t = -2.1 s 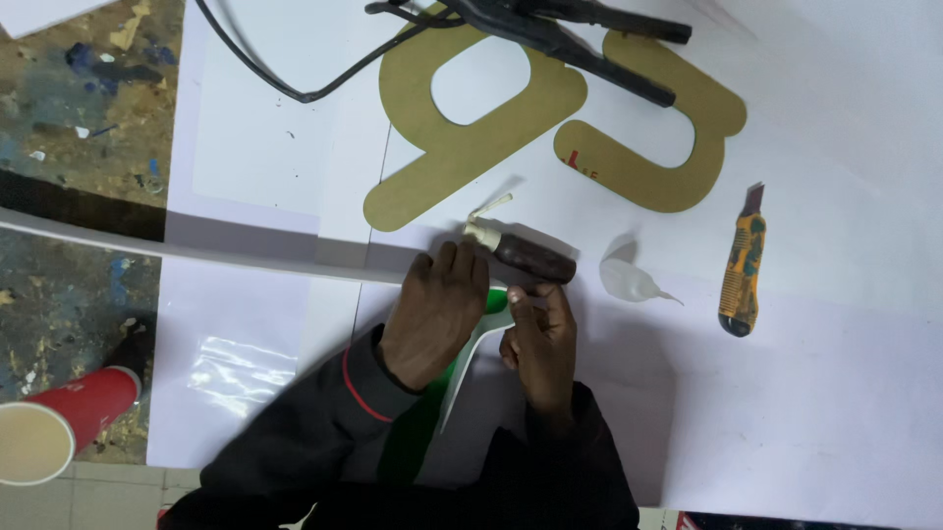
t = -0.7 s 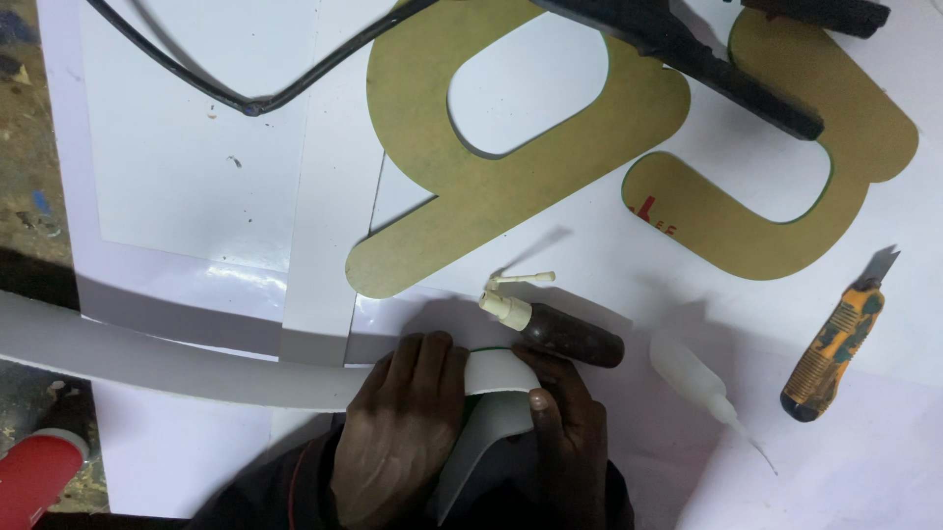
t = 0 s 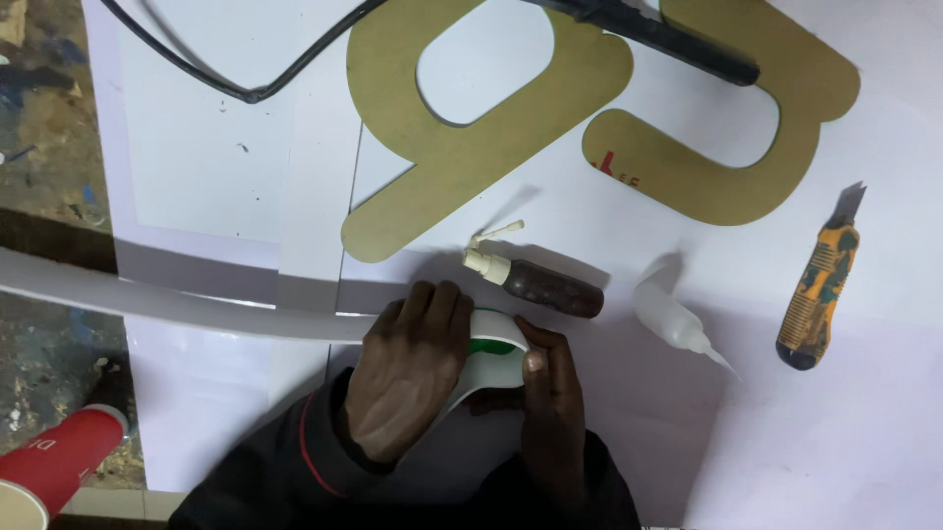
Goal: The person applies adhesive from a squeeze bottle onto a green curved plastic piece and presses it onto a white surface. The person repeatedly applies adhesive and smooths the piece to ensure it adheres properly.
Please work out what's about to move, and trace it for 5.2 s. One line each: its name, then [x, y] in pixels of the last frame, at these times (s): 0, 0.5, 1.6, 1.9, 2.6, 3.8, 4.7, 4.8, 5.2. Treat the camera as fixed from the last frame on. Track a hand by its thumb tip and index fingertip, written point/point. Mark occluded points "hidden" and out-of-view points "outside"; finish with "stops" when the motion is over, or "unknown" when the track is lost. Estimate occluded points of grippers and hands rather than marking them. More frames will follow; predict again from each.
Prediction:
green curved plastic piece: [480, 349] [491, 351] [483, 353] [441, 371] [451, 364] hidden [491, 349] [483, 346] [475, 340]
long flexible white strip: [295, 325] [321, 320] [314, 326] [306, 339] [305, 354] [306, 365] [297, 356] [294, 355] [286, 345]
left hand: [447, 325]/[456, 327] [463, 331]/[471, 323] [461, 335]/[469, 319] [414, 333]/[425, 328] [418, 327]/[438, 322] [447, 326]/[455, 308] [443, 323]/[452, 312] [439, 325]/[446, 321] [454, 311]/[445, 309]
right hand: [534, 353]/[520, 323] [544, 362]/[527, 336] [523, 360]/[534, 328] [523, 367]/[532, 331] [523, 368]/[530, 327] [527, 373]/[532, 338] [534, 358]/[532, 323] [532, 352]/[532, 320] [519, 331]/[525, 311]

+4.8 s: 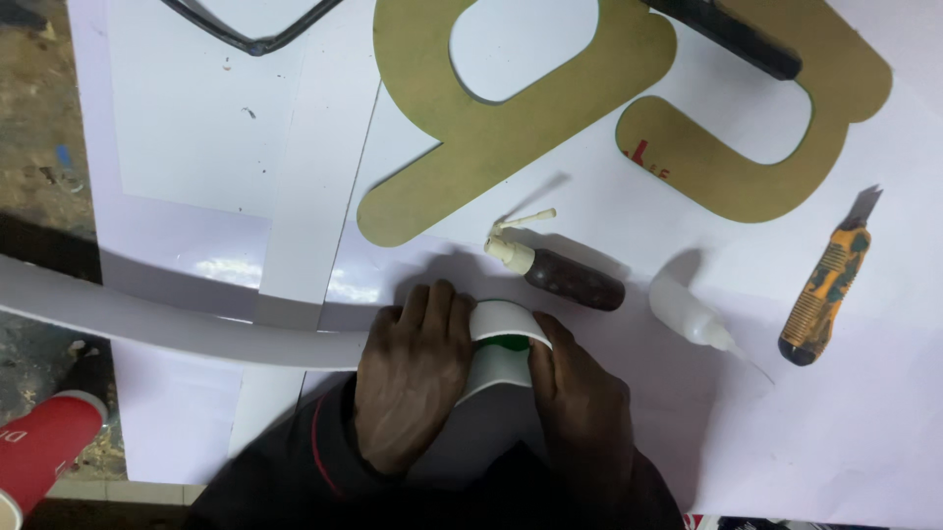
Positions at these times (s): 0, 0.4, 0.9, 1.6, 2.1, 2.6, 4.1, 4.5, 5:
green curved plastic piece: [492, 343] [486, 337] [489, 324] [495, 307] [494, 306] stops
long flexible white strip: [295, 349] [287, 339] [272, 320] [288, 292] [292, 289] [288, 290] [276, 297] stops
translucent glue squeeze bottle: [688, 314] [688, 314] [688, 314] [666, 356] [567, 400] [543, 406] [549, 393] [555, 395] [565, 399]
left hand: [451, 322]/[458, 318] [467, 307]/[457, 305] [461, 307]/[456, 300] [455, 290]/[456, 285] stops
right hand: [538, 350]/[538, 317] [533, 330]/[537, 309] [580, 348]/[575, 338] [621, 369]/[685, 342] [542, 410]/[580, 407] [514, 413]/[542, 408] [518, 410]/[544, 395] [522, 418]/[551, 403] [536, 420]/[558, 412]

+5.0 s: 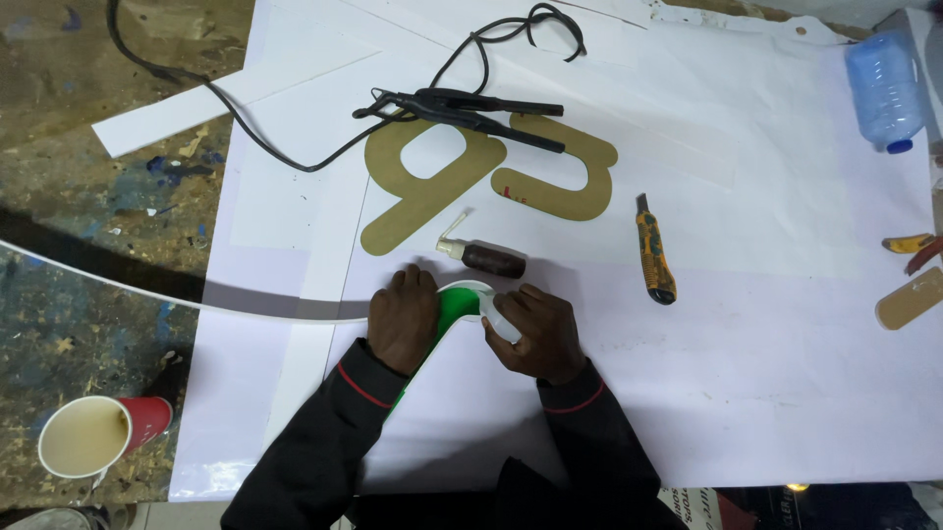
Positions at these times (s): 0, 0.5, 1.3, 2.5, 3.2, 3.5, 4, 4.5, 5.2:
green curved plastic piece: [446, 309] [447, 310] [446, 313] [447, 316] [443, 322] [445, 320] [459, 310] [453, 316] [431, 328]
long flexible white strip: [298, 319] [297, 320] [295, 323] [293, 321] [294, 328] [310, 329] [326, 326] [327, 322] [324, 331]
translucent glue squeeze bottle: [501, 319] [494, 313] [520, 232] stops
brown spray bottle with white nozzle: [486, 259] [486, 259] [486, 259] [503, 292] [540, 293] stops
left hand: [424, 303]/[421, 297] [426, 303]/[422, 299] [424, 303]/[421, 299] [425, 303]/[424, 298] [424, 299]/[420, 302] [430, 293]/[423, 300] [416, 300]/[423, 294] [415, 287]/[424, 282] [402, 300]/[412, 300]
right hand: [480, 318]/[491, 307] [475, 312]/[485, 298] [528, 258]/[541, 276] [476, 290]/[495, 290] [519, 293]/[550, 286] [494, 291]/[482, 294] [492, 299]/[477, 312] [484, 315]/[467, 328] [485, 317]/[471, 331]

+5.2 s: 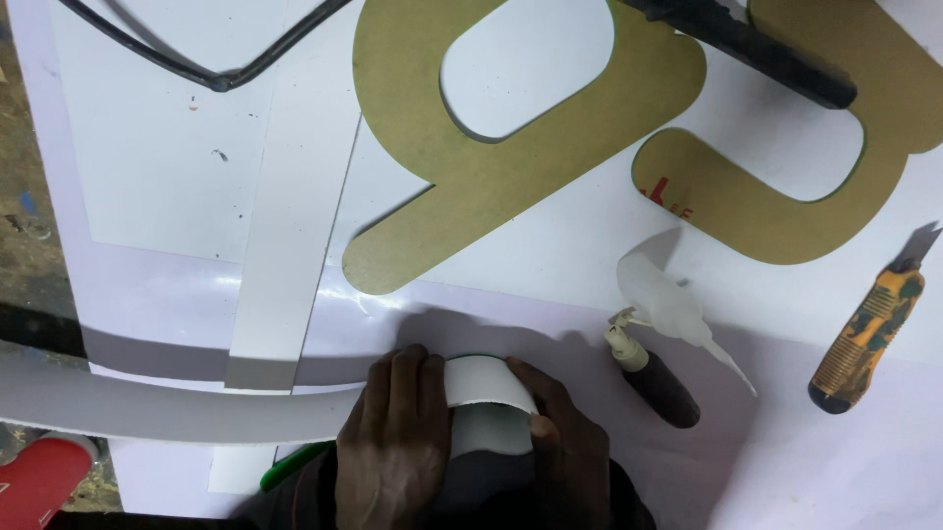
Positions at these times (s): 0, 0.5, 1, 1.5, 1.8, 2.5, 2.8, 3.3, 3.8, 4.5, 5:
green curved plastic piece: [454, 412] [454, 416] [455, 415] [458, 415] [458, 414] [459, 401] [461, 391] [476, 387] [427, 395] [422, 402] [413, 403]
long flexible white strip: [280, 417] [280, 419] [279, 417] [280, 414] [278, 413] [266, 411] [258, 404] [246, 381] [274, 345] [268, 351] [276, 392]
left hand: [412, 377]/[431, 364] [418, 383]/[433, 367] [416, 377]/[433, 372] [423, 378]/[436, 373] [419, 374]/[433, 369] [418, 381]/[429, 367] [420, 365]/[419, 349] [444, 341]/[442, 334] [483, 352]/[501, 345] [463, 368]/[452, 364] [451, 373]/[456, 370]
right hand: [542, 418]/[517, 365] [524, 411]/[518, 364] [536, 405]/[520, 365] [526, 418]/[522, 364] [537, 408]/[521, 365] [528, 404]/[512, 362] [537, 402]/[510, 361] [544, 420]/[517, 376] [581, 438]/[558, 419] [554, 417]/[564, 393] [537, 386]/[541, 357]

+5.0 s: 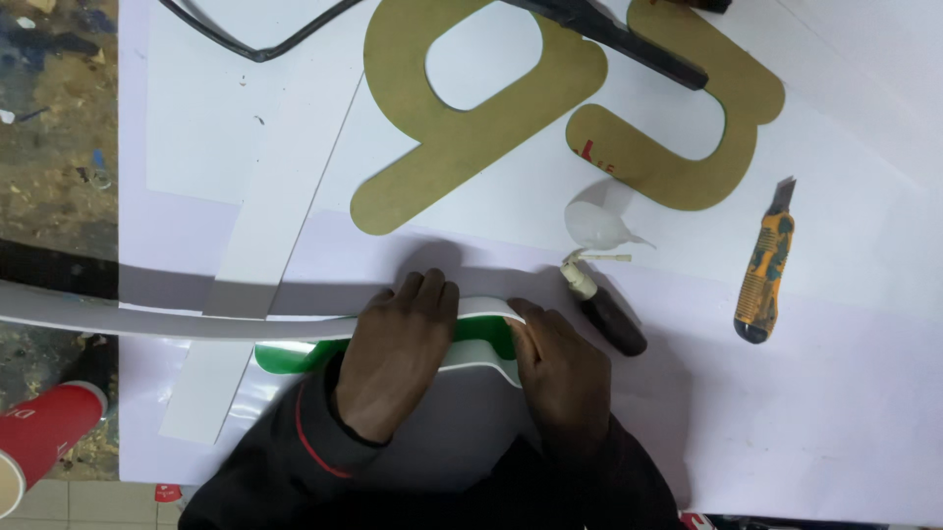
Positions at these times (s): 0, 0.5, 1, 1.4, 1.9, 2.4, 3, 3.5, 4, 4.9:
right hand: [510, 324]/[511, 301] [519, 340]/[518, 321] [525, 340]/[511, 312] [526, 336]/[515, 313] [515, 325]/[516, 308] [507, 307]/[511, 296] [523, 331]/[514, 312] [532, 349]/[521, 319] [540, 357]/[523, 319] [642, 286]/[658, 307]

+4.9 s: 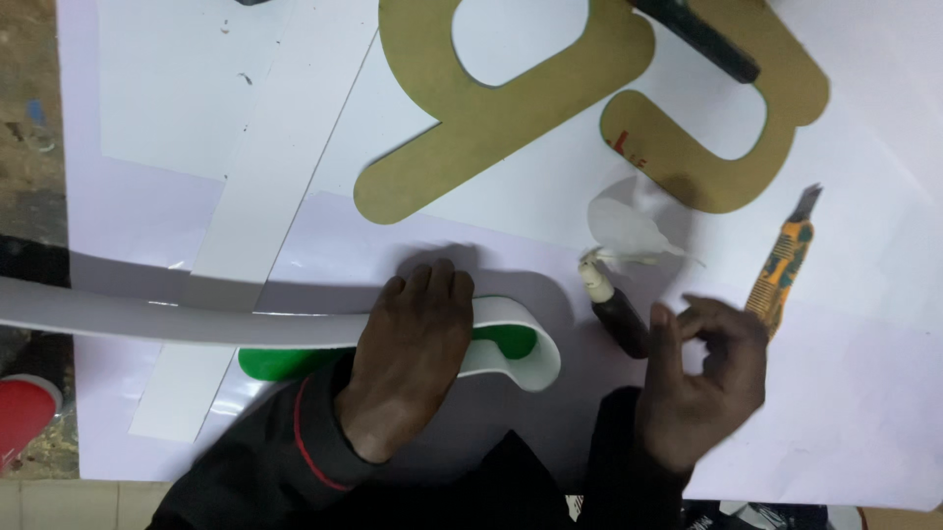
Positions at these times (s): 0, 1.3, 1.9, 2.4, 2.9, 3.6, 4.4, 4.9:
green curved plastic piece: [402, 349] [396, 318] [394, 320] [395, 317] stops
long flexible white strip: [280, 330] [255, 300] stops
translucent glue squeeze bottle: [628, 231] [545, 396] [545, 388] [545, 397] [603, 415] [587, 256] stops
brown spray bottle with white nozzle: [616, 314] [616, 314] [616, 314] [616, 314] [616, 314] [609, 310] [567, 343] [563, 346]
left hand: [449, 308]/[456, 306] [449, 310]/[451, 281] stops
right hand: [668, 303]/[685, 328] [525, 396]/[548, 392] [523, 387]/[549, 385] [522, 387]/[546, 392] [579, 414]/[611, 402] [570, 327]/[616, 299] [527, 340]/[555, 316] [513, 363]/[549, 311]

